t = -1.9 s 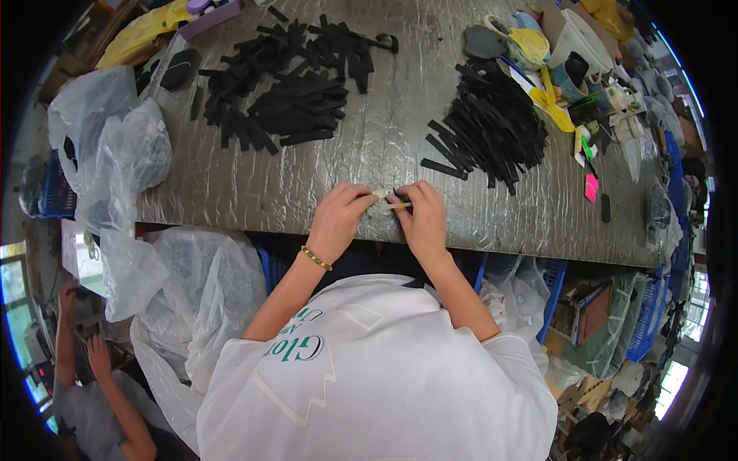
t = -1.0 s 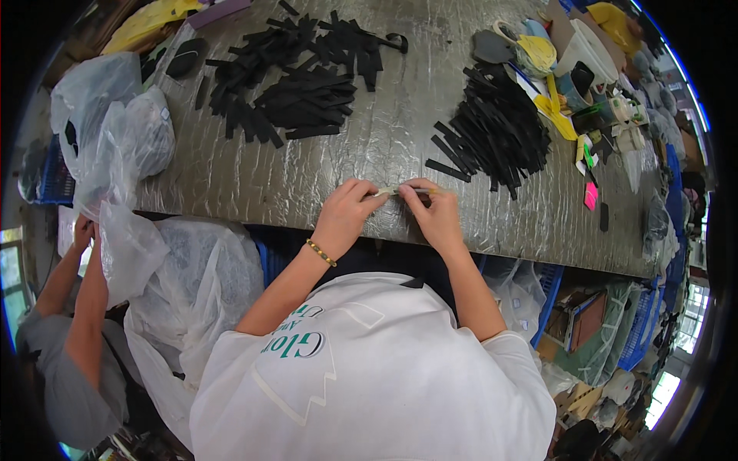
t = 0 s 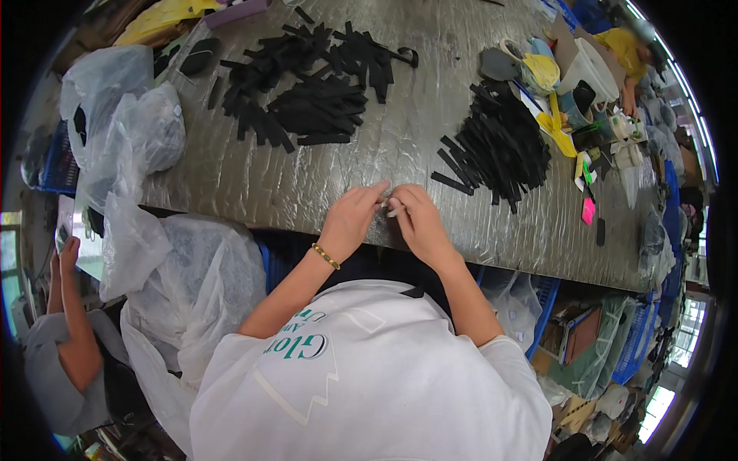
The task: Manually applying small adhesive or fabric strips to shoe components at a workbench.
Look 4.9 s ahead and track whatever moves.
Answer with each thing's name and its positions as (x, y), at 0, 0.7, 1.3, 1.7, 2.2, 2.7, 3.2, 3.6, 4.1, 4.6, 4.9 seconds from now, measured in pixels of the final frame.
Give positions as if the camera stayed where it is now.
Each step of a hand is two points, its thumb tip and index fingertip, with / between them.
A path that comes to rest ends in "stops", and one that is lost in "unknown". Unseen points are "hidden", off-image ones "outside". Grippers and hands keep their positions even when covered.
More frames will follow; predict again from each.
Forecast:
small metal ruler: (382, 201) (343, 176) (301, 155) (340, 155) (371, 118) (421, 220) (394, 196) (401, 204) (413, 209) stops
thin marking pen: (395, 211) (400, 216) (330, 148) (399, 188) (415, 221) (402, 147) (433, 223) (454, 228) (427, 231) (443, 221) (458, 209)
bunch of black fabric strips: (318, 108) (318, 108) (314, 105) (363, 142) (376, 163) (370, 148) stops
black fabric strip: hidden hidden hidden hidden hidden hidden (407, 210) (410, 211) (425, 210) stops
left hand: (376, 209)/(387, 183) (337, 190)/(335, 184) (300, 174)/(294, 169) (339, 174)/(332, 168) (366, 132)/(362, 125) (404, 228)/(404, 221) (380, 210)/(379, 201) (385, 217)/(387, 209) (398, 223)/(404, 215) (399, 223)/(413, 213) (397, 224)/(417, 212)
right hand: (393, 206)/(391, 198) (396, 208)/(396, 197) (342, 137)/(328, 116) (399, 173)/(372, 155) (413, 205)/(386, 191) (410, 142)/(415, 130) (421, 212)/(424, 200) (440, 212)/(447, 194) (421, 218)/(430, 211) (436, 211)/(440, 210) (459, 203)/(447, 210)

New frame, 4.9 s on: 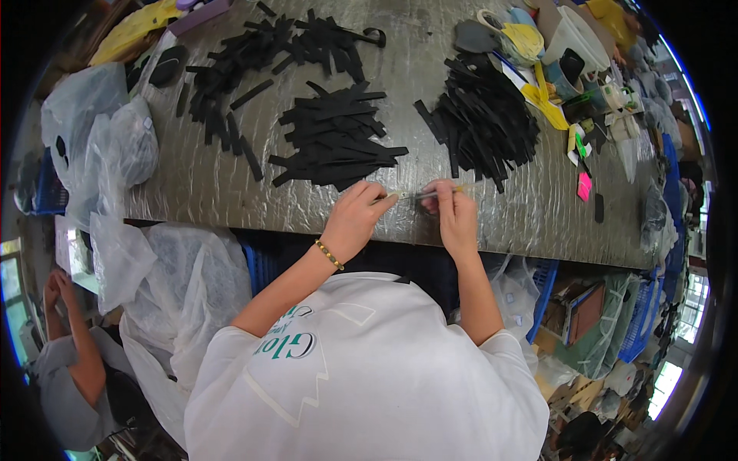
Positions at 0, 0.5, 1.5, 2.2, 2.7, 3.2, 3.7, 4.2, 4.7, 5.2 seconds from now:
small metal ruler: (394, 197) (396, 197) (386, 195) (379, 188) (371, 182) (392, 204) (397, 206) (400, 205) stops
thin marking pen: (438, 192) (434, 195) (413, 198) (411, 205) (392, 185) (405, 235) (417, 224) (449, 203) (450, 200) (444, 205)
black fabric strip: (405, 198) (405, 198) (390, 198) (386, 197) hidden hidden hidden hidden hidden hidden
black fabric strip: hidden hidden hidden hidden (389, 157) (397, 209) (410, 205) stops
left hand: (376, 212)/(396, 198) (378, 212)/(397, 199) (382, 204)/(392, 171) (362, 202)/(361, 193) (358, 196)/(357, 188) (378, 217)/(383, 208) (381, 219)/(393, 210) (383, 219)/(400, 207) stops
right hand: (439, 186)/(427, 194) (417, 194)/(416, 195) (394, 197)/(393, 194) (405, 205)/(404, 186) (400, 173)/(403, 163) (407, 217)/(412, 207) (409, 215)/(414, 208) (459, 186)/(434, 193) (463, 184)/(433, 192) (422, 203)/(420, 204)

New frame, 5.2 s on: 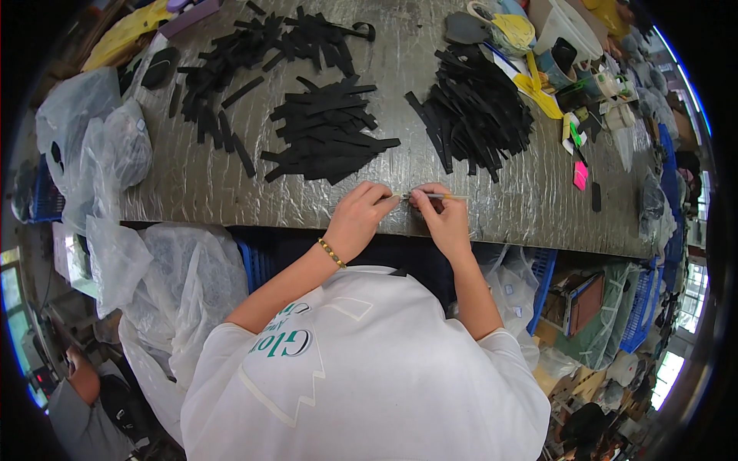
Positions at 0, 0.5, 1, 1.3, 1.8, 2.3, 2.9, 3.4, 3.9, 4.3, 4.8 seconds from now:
small metal ruler: (397, 197) (398, 197) (386, 196) (390, 196) (356, 182) (373, 186) (390, 186) (323, 175) (296, 151) (335, 184) (373, 192)
thin marking pen: (438, 196) (436, 200) (413, 199) (401, 204) (403, 221) (425, 198) (454, 168) (395, 170) (346, 174) (387, 219) (398, 202)
black fabric strip: (406, 198) (406, 199) (390, 200) (401, 193) (405, 195) (386, 179) (401, 178) hidden hidden hidden hidden
black fabric strip: hidden hidden hidden hidden hidden hidden hidden hidden (327, 155) (364, 188) (386, 189)
left hand: (378, 212)/(397, 200) (379, 209)/(398, 196) (378, 204)/(395, 169) (380, 204)/(394, 183) (347, 197)/(345, 188) (361, 201)/(357, 192) (386, 200)/(375, 188) (330, 197)/(318, 193) (297, 170)/(290, 168) (331, 195)/(327, 188) (360, 204)/(365, 198)
right hand: (415, 194)/(413, 196) (416, 198)/(414, 197) (395, 198)/(394, 195) (410, 202)/(408, 191) (402, 210)/(401, 194) (386, 179)/(382, 177) (412, 181)/(405, 174) (407, 154)/(409, 131) (352, 156)/(342, 143) (398, 195)/(389, 178) (386, 201)/(391, 186)

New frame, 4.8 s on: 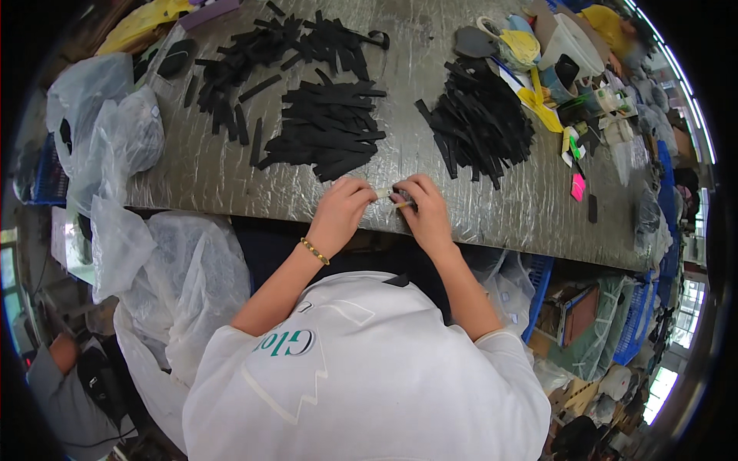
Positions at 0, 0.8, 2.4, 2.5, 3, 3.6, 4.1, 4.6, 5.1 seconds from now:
small metal ruler: (381, 194) (385, 196) (379, 194) (383, 192) (380, 190) (355, 175) (377, 195) (385, 197) (386, 197)
thin marking pen: (404, 204) (445, 183) (406, 197) (397, 194) (403, 196) (401, 214) (400, 228) (408, 211) (429, 193)
black fabric strip: hidden hidden hidden hidden hidden (357, 154) (385, 198) (398, 195) (397, 197)
left hand: (368, 205)/(373, 198) (371, 210)/(386, 198) (373, 200)/(388, 173) (373, 201)/(387, 176) (365, 204)/(366, 194) (345, 192)/(343, 185) (361, 204)/(364, 196) (367, 209)/(378, 199) (370, 211)/(386, 199)
right hand: (392, 202)/(398, 188) (438, 176)/(424, 184) (392, 197)/(391, 192) (397, 198)/(397, 188) (398, 201)/(397, 184) (367, 157)/(369, 145) (396, 207)/(395, 195) (396, 206)/(404, 199) (429, 185)/(419, 190)

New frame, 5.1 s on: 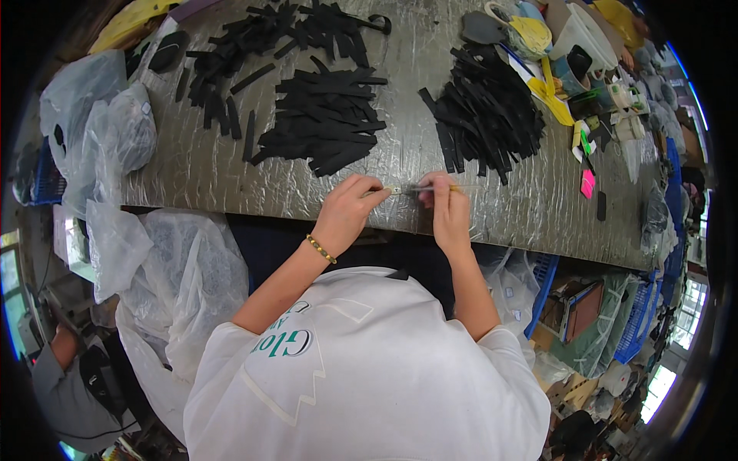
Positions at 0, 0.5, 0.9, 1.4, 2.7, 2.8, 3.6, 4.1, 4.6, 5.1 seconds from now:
small metal ruler: (389, 191) (390, 192) (390, 192) (378, 191) (375, 208) (371, 207) (379, 186) (382, 193) (392, 195) (397, 192)
thin marking pen: (434, 188) (433, 191) (428, 194) (407, 193) (417, 192) (424, 184) (399, 220) (397, 211) (413, 202) (441, 189)
black fabric strip: (400, 191) (400, 193) (397, 195) (381, 193) (383, 183) (411, 163) hidden hidden hidden hidden
black fabric strip: hidden hidden hidden hidden hidden hidden (385, 191) (390, 192) (409, 192) (410, 192)
left hand: (372, 205)/(388, 194) (377, 206)/(391, 195) (371, 201)/(394, 180) (370, 196)/(390, 163) (364, 209)/(364, 203) (358, 206)/(360, 200) (355, 192)/(364, 182) (368, 205)/(381, 193) (373, 210)/(389, 196) (379, 209)/(395, 197)
right hand: (434, 180)/(424, 185) (413, 188)/(409, 191) (408, 192)/(405, 193) (390, 191)/(390, 188) (414, 193)/(412, 184) (438, 178)/(440, 169) (402, 203)/(403, 186) (397, 204)/(396, 190) (406, 202)/(415, 193) (433, 183)/(428, 187)

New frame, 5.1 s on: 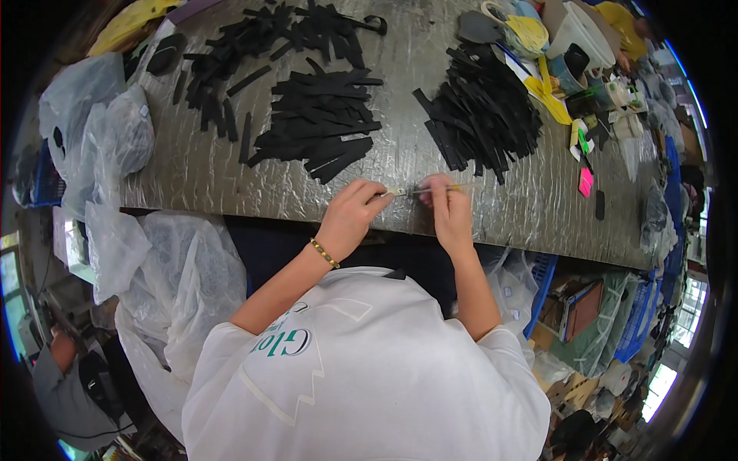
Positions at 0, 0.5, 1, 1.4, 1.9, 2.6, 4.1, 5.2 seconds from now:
small metal ruler: (392, 192) (393, 195) (391, 195) (393, 194) (380, 194) (383, 179) (403, 189) (408, 190)
thin marking pen: (436, 189) (433, 193) (432, 194) (432, 198) (410, 194) (400, 183) (419, 202) (460, 184)
black fabric strip: (405, 192) (402, 195) (401, 196) (402, 196) (384, 196) (381, 191) hidden hidden
left hand: (375, 210)/(390, 198) (378, 212)/(391, 200) (375, 209)/(394, 199) (376, 207)/(395, 197) (373, 200)/(390, 168) (368, 193)/(370, 182) (387, 201)/(400, 192) (392, 204)/(408, 195)
right hand: (427, 183)/(423, 187) (414, 191)/(413, 191) (413, 191)/(412, 192) (413, 195)/(414, 194) (390, 194)/(390, 193) (405, 189)/(401, 170) (414, 199)/(422, 192) (446, 175)/(437, 176)

